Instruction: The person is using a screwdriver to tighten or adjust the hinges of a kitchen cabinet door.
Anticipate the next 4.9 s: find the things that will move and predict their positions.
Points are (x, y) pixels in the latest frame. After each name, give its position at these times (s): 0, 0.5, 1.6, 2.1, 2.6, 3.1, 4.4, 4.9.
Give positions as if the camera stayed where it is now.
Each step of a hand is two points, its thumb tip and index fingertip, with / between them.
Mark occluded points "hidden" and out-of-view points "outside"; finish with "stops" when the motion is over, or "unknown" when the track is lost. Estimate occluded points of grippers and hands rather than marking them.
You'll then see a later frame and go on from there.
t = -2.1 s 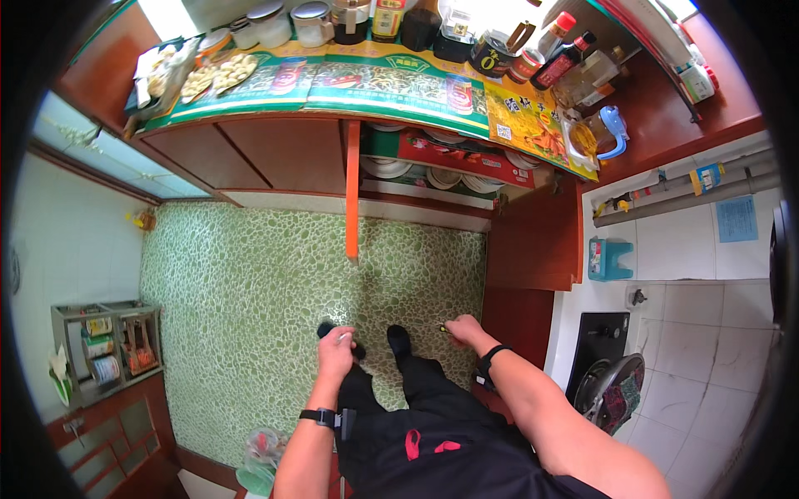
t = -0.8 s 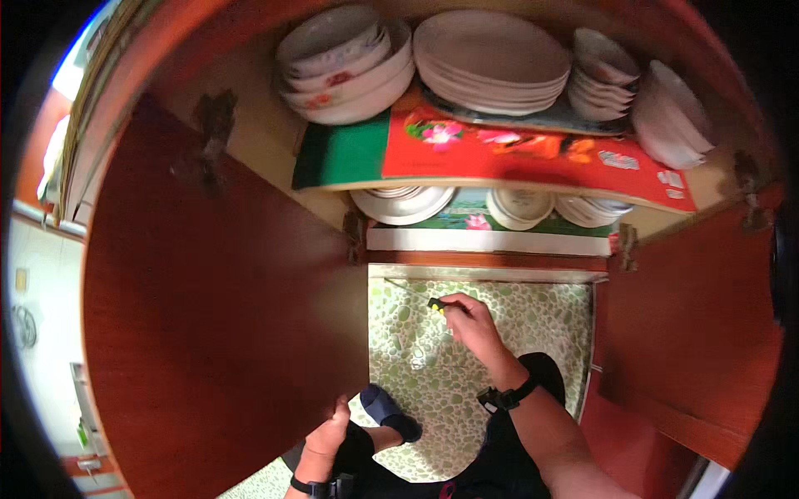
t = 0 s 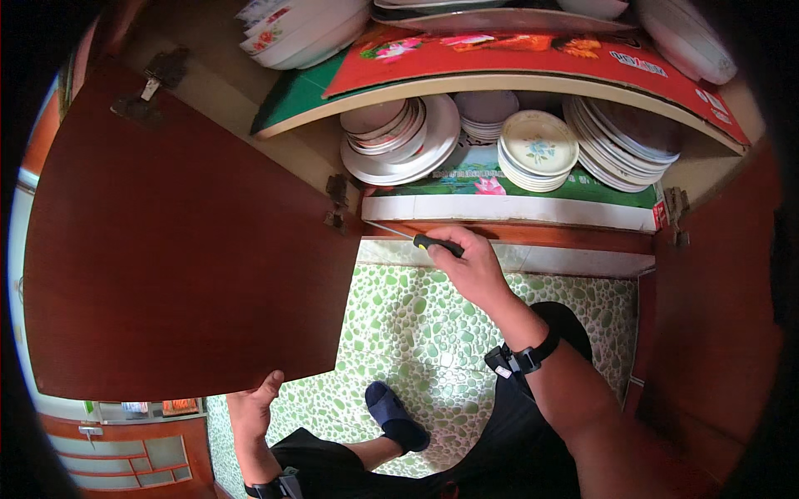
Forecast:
black and yellow screwdriver: (419, 241) (400, 221) (401, 239) (407, 217) (401, 206) (403, 204) (400, 193) (416, 200)
red-brown wooden cabinet door: (194, 256) (198, 263) (202, 264) (200, 264) (198, 260) (198, 264) (198, 264) (178, 270)
left hand: (280, 375)/(264, 355) (272, 378)/(258, 358) (273, 377)/(250, 342) (275, 376)/(260, 362) (275, 380)/(259, 359) (278, 384)/(257, 356) (279, 385)/(253, 352) (334, 391)/(315, 365)
right hand: (431, 249)/(429, 237) (416, 226)/(414, 222) (415, 249)/(412, 238) (419, 227)/(419, 216) (413, 217)/(412, 204) (418, 214)/(415, 199) (404, 192)/(413, 196) (423, 196)/(428, 202)

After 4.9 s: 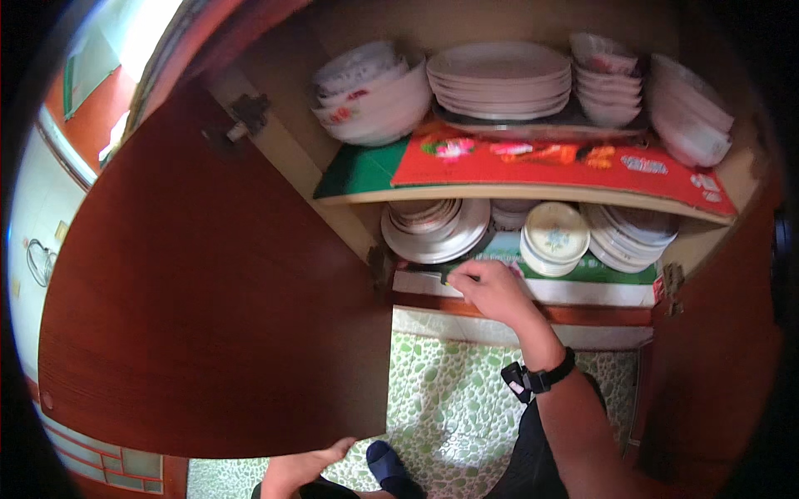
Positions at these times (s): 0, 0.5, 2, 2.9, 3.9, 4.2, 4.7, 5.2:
black and yellow screwdriver: (444, 278) (499, 305) (553, 245) (539, 150) (534, 308) (534, 308) (529, 313) (528, 312)
red-brown wooden cabinet door: (218, 306) (275, 271) (392, 157) (387, 128) (374, 184) (367, 174) (370, 167) (373, 170)
small crumpled white wad: hidden hidden (431, 397) (426, 416) (435, 417) hidden hidden hidden
left hand: (353, 441)/(336, 416) (466, 422)/(450, 402) (456, 398)/(446, 387) (446, 412)/(440, 404) (457, 415)/(451, 405) (456, 421)/(448, 410) (462, 414)/(456, 402) (466, 411)/(455, 404)
right hand: (452, 276)/(454, 280) (475, 326)/(472, 311) (526, 239)/(525, 227) (505, 129)/(516, 125) (516, 307)/(528, 301) (511, 309)/(525, 307) stops

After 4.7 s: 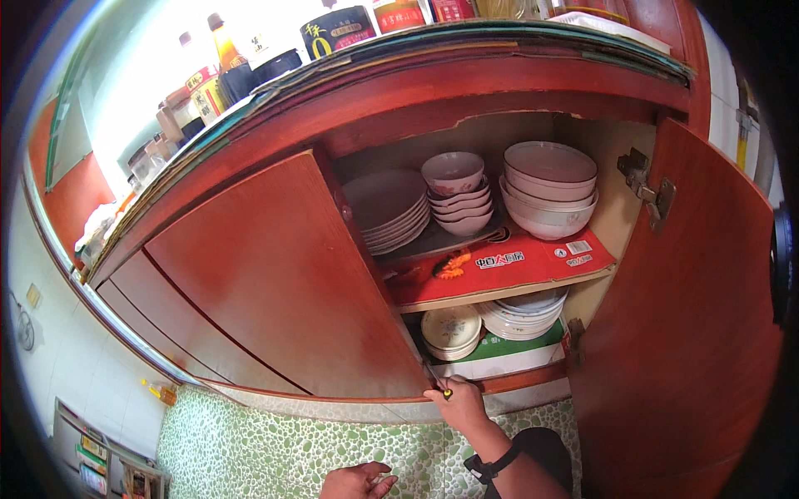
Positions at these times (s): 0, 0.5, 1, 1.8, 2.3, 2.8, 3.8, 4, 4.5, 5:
black and yellow screwdriver: (446, 392) (446, 391) (449, 392) (453, 387) (450, 391) (418, 450) (291, 302) (268, 281) (260, 277) (258, 280)
red-brown wooden cabinet door: (293, 287) (297, 289) (299, 292) (305, 293) (299, 296) (238, 375) (185, 398) (185, 395) (180, 400) (180, 401)
left hand: (390, 480)/(385, 471) (394, 477)/(386, 473) (400, 477)/(394, 471) (402, 478)/(395, 471) (398, 474)/(390, 463) outside/(278, 450) (243, 483)/(209, 458) (242, 484)/(204, 457) (236, 494)/(196, 467) unknown
right hand: (425, 392)/(438, 384) (427, 391)/(440, 387) (426, 394)/(439, 384) (427, 390)/(438, 380) (428, 398)/(440, 390) (407, 470)/(410, 460) (298, 316)/(295, 297) (279, 290)/(272, 272) (269, 285)/(266, 269) (265, 287)/(263, 271)

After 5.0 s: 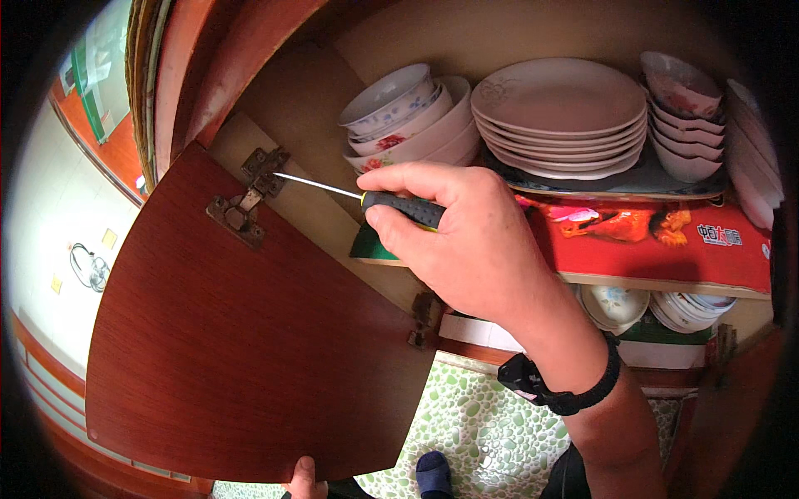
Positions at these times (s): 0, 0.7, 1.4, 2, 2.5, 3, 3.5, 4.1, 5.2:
black and yellow screwdriver: (367, 198) (367, 200) (365, 203) (368, 202) (356, 180) (334, 150) (324, 156) (366, 152) (427, 222)
red-brown wooden cabinet door: (254, 344) (255, 346) (256, 347) (254, 350) (258, 349) (269, 337) (266, 337) (270, 345) (284, 346)
right hand: (380, 211)/(377, 184) (378, 210)/(376, 185) (378, 215)/(374, 190) (381, 215)/(374, 189) (374, 187)/(360, 152) (357, 162)/(358, 163) (367, 157)/(358, 151) (361, 178)/(367, 147) (437, 237)/(439, 241)

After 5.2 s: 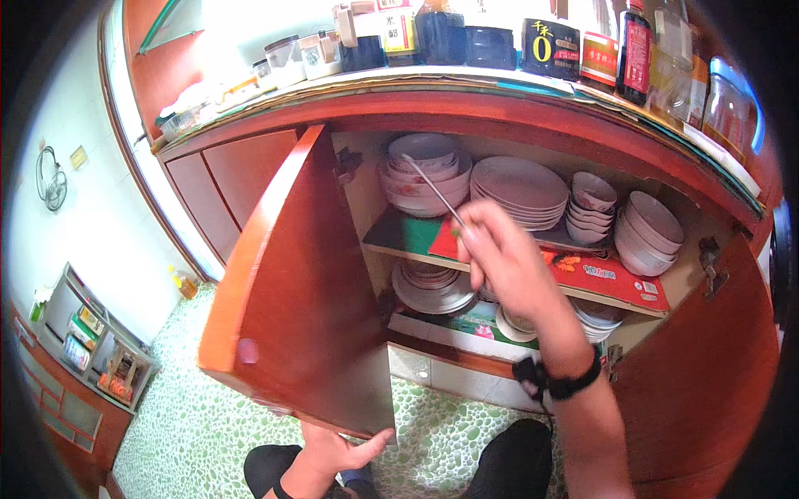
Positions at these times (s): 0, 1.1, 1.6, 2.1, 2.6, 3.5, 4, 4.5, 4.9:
black and yellow screwdriver: (458, 226) (536, 349) (417, 446) (367, 465) (475, 417) (485, 407) (402, 400) (430, 332) (427, 319)
red-brown wooden cabinet door: (306, 293) (453, 243) (284, 301) (293, 326) (423, 317) (399, 297) (278, 307) (260, 294) (257, 293)
small crumpled white wad: hidden (419, 401) hidden hidden hidden (346, 421) hidden hidden hidden
left hand: (390, 429)/(373, 411) (441, 400)/(429, 396) (347, 425)/(334, 399) (328, 451)/(318, 430) (351, 398)/(345, 393) (367, 414)/(341, 379) (294, 413)/(243, 371) (245, 386)/(216, 349) (236, 384)/(225, 349)
right hand: (464, 233)/(458, 237) (513, 342)/(524, 324) (394, 434)/(414, 417) (378, 450)/(382, 419) (452, 398)/(476, 376) (457, 396)/(479, 380) (396, 411)/(400, 399) (434, 341)/(434, 327) (431, 327)/(432, 315)

